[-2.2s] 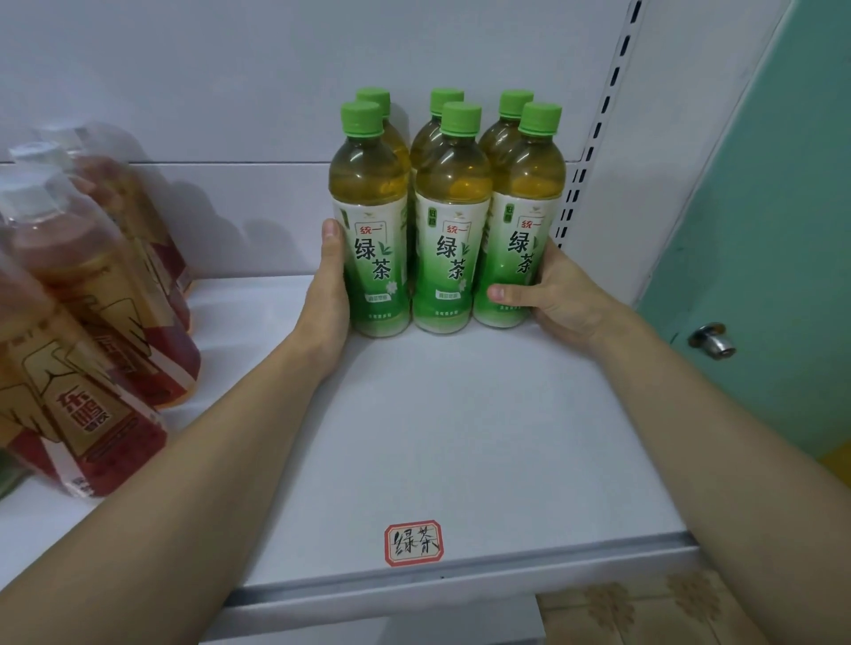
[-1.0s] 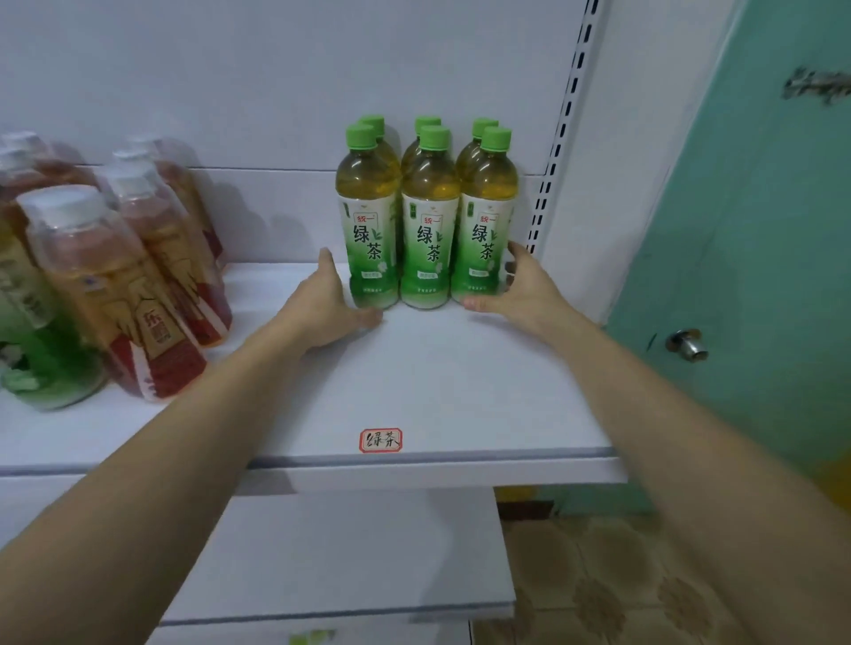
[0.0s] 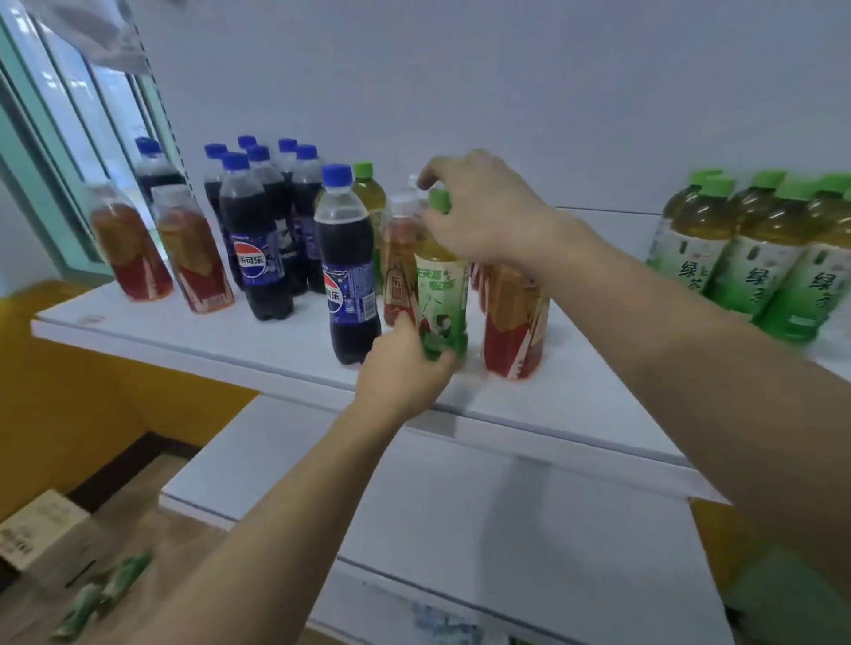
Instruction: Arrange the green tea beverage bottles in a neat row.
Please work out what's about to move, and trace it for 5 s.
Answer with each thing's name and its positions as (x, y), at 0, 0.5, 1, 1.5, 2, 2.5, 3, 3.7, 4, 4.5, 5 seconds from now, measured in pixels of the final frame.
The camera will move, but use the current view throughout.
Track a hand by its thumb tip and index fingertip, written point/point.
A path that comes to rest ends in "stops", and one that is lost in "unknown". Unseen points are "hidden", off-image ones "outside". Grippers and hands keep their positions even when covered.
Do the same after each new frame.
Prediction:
green tea bottle: (441, 279) (520, 241) (765, 247) (765, 291) (759, 295) (758, 296) (746, 299) stops
green tea bottle: (370, 213) (370, 213) (370, 213) (370, 213) (370, 213) (370, 213) (370, 213) (370, 213) (322, 234) (275, 258) (432, 258)
left hand: (455, 349)/(422, 329) (494, 324)/(479, 293) outside/(765, 292) outside/(810, 330) outside/(799, 333) outside/(795, 335) (534, 378)/(537, 373) (337, 286)/(313, 257) (355, 290)/(337, 266) (323, 324)/(290, 291) (419, 350)/(389, 282)
right hand: (421, 214)/(418, 188) (499, 95)/(515, 91) (846, 113)/(836, 111) outside outside outside (581, 253)/(575, 241) (338, 344)/(362, 339) (344, 336)/(367, 332) (348, 308)/(366, 306) (507, 171)/(497, 174)

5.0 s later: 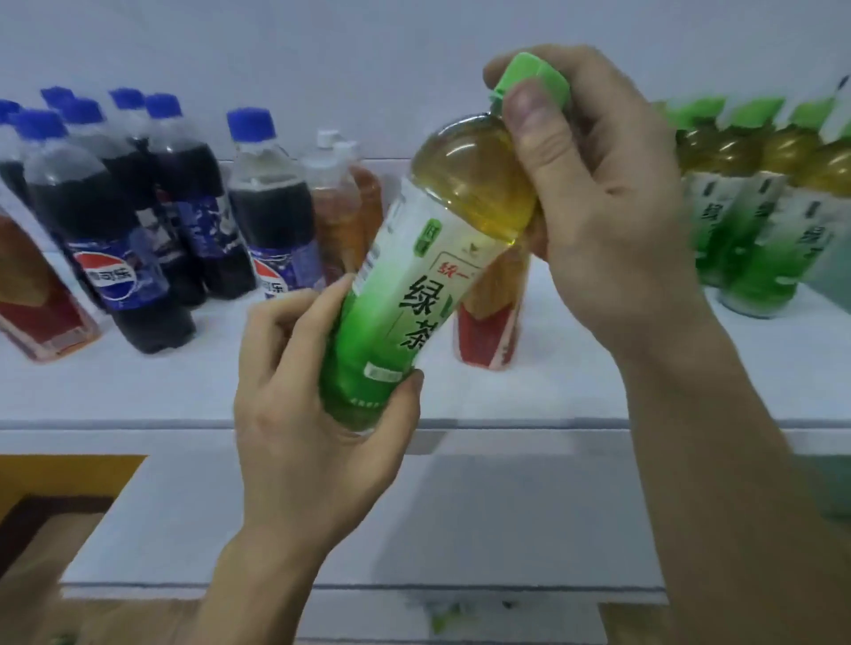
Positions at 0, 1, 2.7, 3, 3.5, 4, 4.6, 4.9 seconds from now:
green tea bottle: (432, 253) (752, 204) hidden (743, 229) stops
green tea bottle: hidden hidden hidden hidden (129, 73) outside (746, 138) (697, 200)
left hand: (404, 374)/(344, 287) (758, 279)/(719, 239) (221, 285)/(243, 302) (247, 298)/(258, 300) (192, 218)/(60, 159) (227, 36)/(300, 51) (780, 261)/(711, 203) (708, 279)/(662, 233)
right hand: (515, 103)/(488, 111) (771, 113)/(763, 108) unknown

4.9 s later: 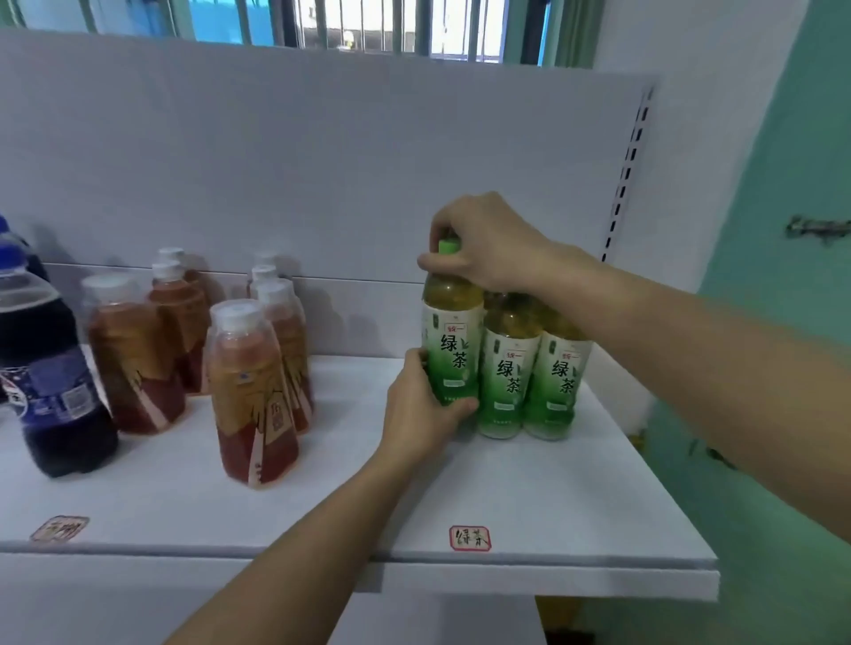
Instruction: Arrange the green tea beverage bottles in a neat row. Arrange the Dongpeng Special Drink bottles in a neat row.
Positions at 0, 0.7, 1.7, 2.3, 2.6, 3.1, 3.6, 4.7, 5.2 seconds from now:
Dongpeng bottle with clear cup lid: (253, 395) (253, 395) (253, 395) (194, 384) (168, 373) stops
Dongpeng bottle with clear cup lid: (289, 348) (289, 348) (289, 348) (289, 348) (289, 348) (271, 355) (317, 325) (220, 311) (220, 311)
Dongpeng bottle with white cap: (252, 314) (252, 314) (252, 314) (252, 314) (252, 314) (252, 314) (252, 314) (272, 320) (345, 321)
left hand: (478, 402)/(443, 357) (471, 420)/(436, 370) (289, 498)/(294, 479) (140, 475)/(131, 476) (145, 494)/(150, 492) (257, 491)/(285, 460) (328, 429)/(324, 417) (324, 425)/(320, 422) (322, 422)/(318, 424)
right hand: (416, 257)/(434, 254) (571, 330)/(574, 320) (337, 449)/(335, 431) (171, 433)/(227, 378) (148, 419)/(205, 376) (238, 335)/(288, 282) (306, 285)/(345, 260) (271, 261)/(268, 266) (342, 268)/(336, 274)

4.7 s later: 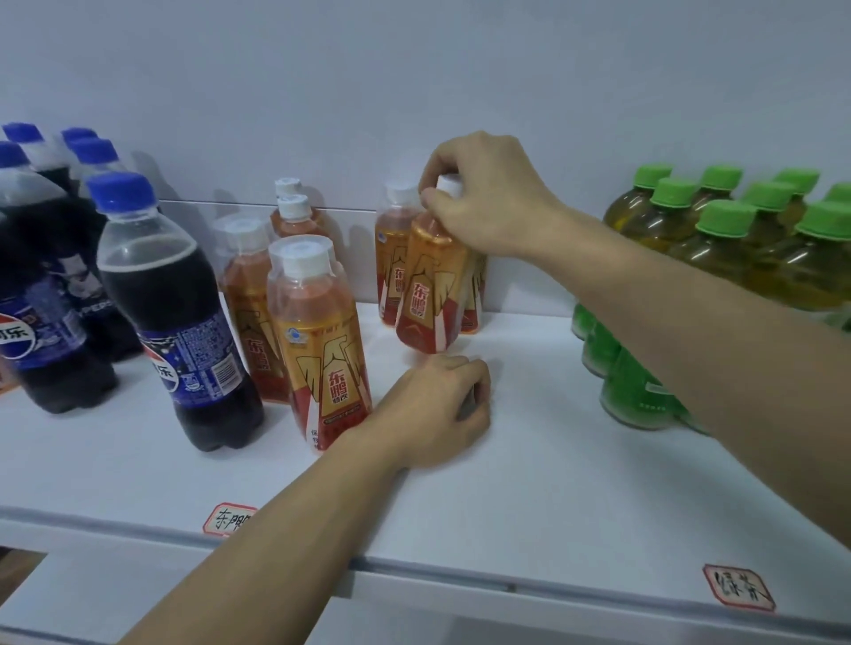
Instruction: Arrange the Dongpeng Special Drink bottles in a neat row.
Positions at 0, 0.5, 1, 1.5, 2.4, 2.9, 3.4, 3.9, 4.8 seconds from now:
Dongpeng bottle with clear cup lid: (319, 343) (319, 343) (319, 343) (319, 343) (319, 343) (357, 318) (498, 286) (502, 292) (325, 362)
Dongpeng bottle with white cap: (433, 273) (510, 273) (512, 267) (511, 262) (497, 211) stops
Dongpeng bottle with clear cup lid: (255, 309) (255, 309) (255, 309) (255, 309) (255, 309) (255, 309) (255, 309) (255, 309) (278, 319)
left hand: (488, 402)/(482, 399) (484, 399)/(479, 401) (483, 401)/(479, 401) (484, 400)/(479, 401) (481, 401)/(472, 404) (471, 398)/(475, 415) (480, 403)/(473, 407) (475, 401)/(483, 376) (406, 436)/(410, 405)
right hand: (427, 192)/(423, 199) (506, 200)/(494, 210) (505, 212)/(508, 179) (501, 307)/(532, 266) (416, 243)/(446, 202) (323, 305)/(373, 233) (463, 269)/(523, 215) (467, 277)/(528, 228) (221, 264)/(243, 219)

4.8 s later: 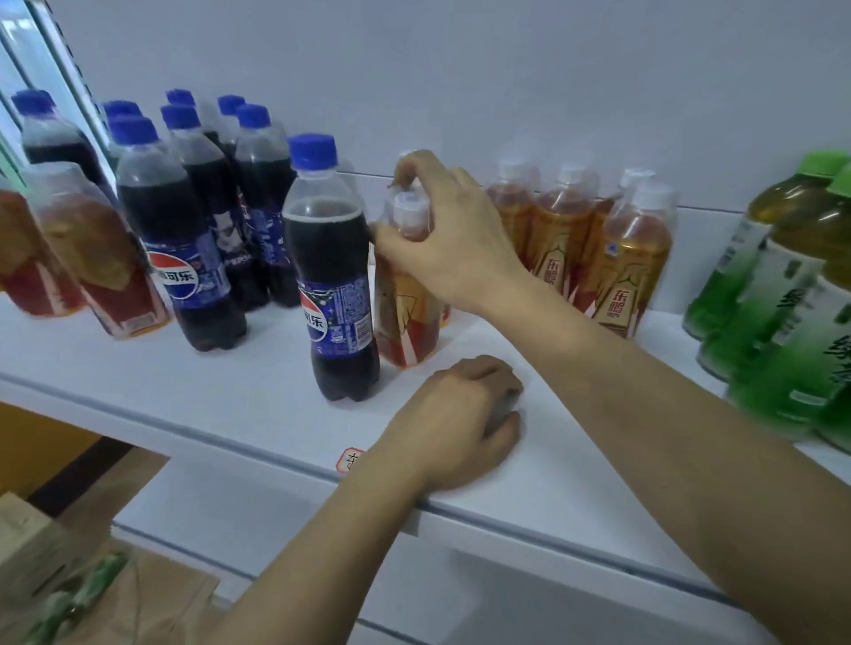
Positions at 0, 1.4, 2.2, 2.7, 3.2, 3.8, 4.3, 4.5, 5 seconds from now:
Dongpeng bottle with clear cup lid: (407, 286) (549, 275) stops
Dongpeng bottle with white cap: hidden (421, 255) (487, 261) stops
Dongpeng bottle with white cap: (423, 167) (423, 167) (423, 167) (408, 231) (434, 207) (619, 302) (609, 302) (619, 309) (619, 309)
left hand: (517, 412)/(518, 383) (514, 414)/(521, 390) (515, 410)/(522, 388) (516, 407)/(523, 384) (517, 407)/(524, 387) (522, 412)/(526, 390) (510, 408)/(516, 392) (507, 402)/(508, 384) (461, 409)/(465, 386)
right hand: (371, 229)/(391, 187) (392, 194)/(409, 179) (484, 209)/(457, 219) (384, 186)/(391, 153) (423, 118)/(429, 121) (627, 228)/(623, 226) (639, 263)/(642, 202) (559, 416)/(560, 382) (494, 424)/(479, 412)

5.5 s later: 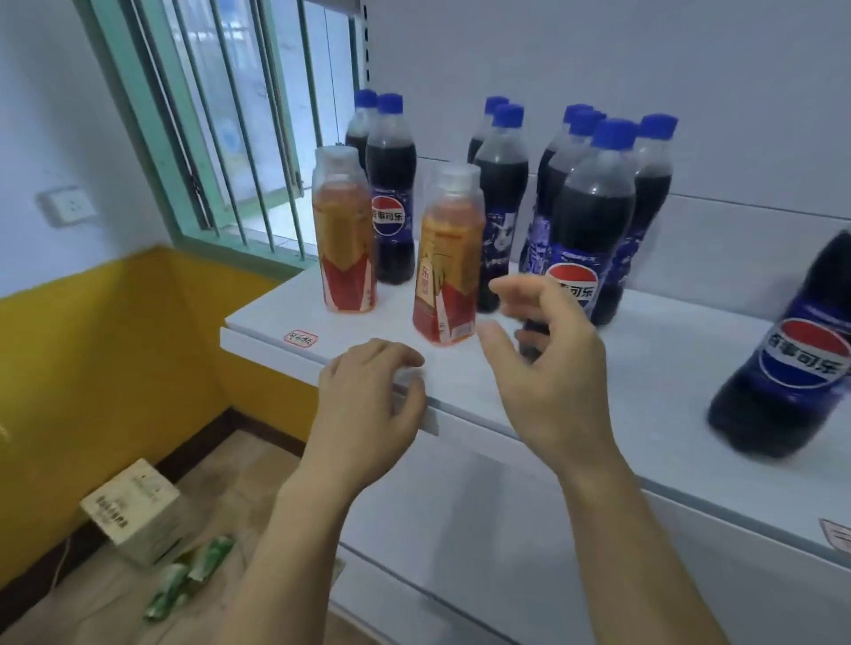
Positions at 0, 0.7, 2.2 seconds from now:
Dongpeng bottle with clear cup lid: (448, 257) (521, 294) outside
left hand: (421, 376)/(427, 367) (480, 402)/(457, 289) outside
right hand: (480, 322)/(491, 285) (483, 296)/(584, 217) outside

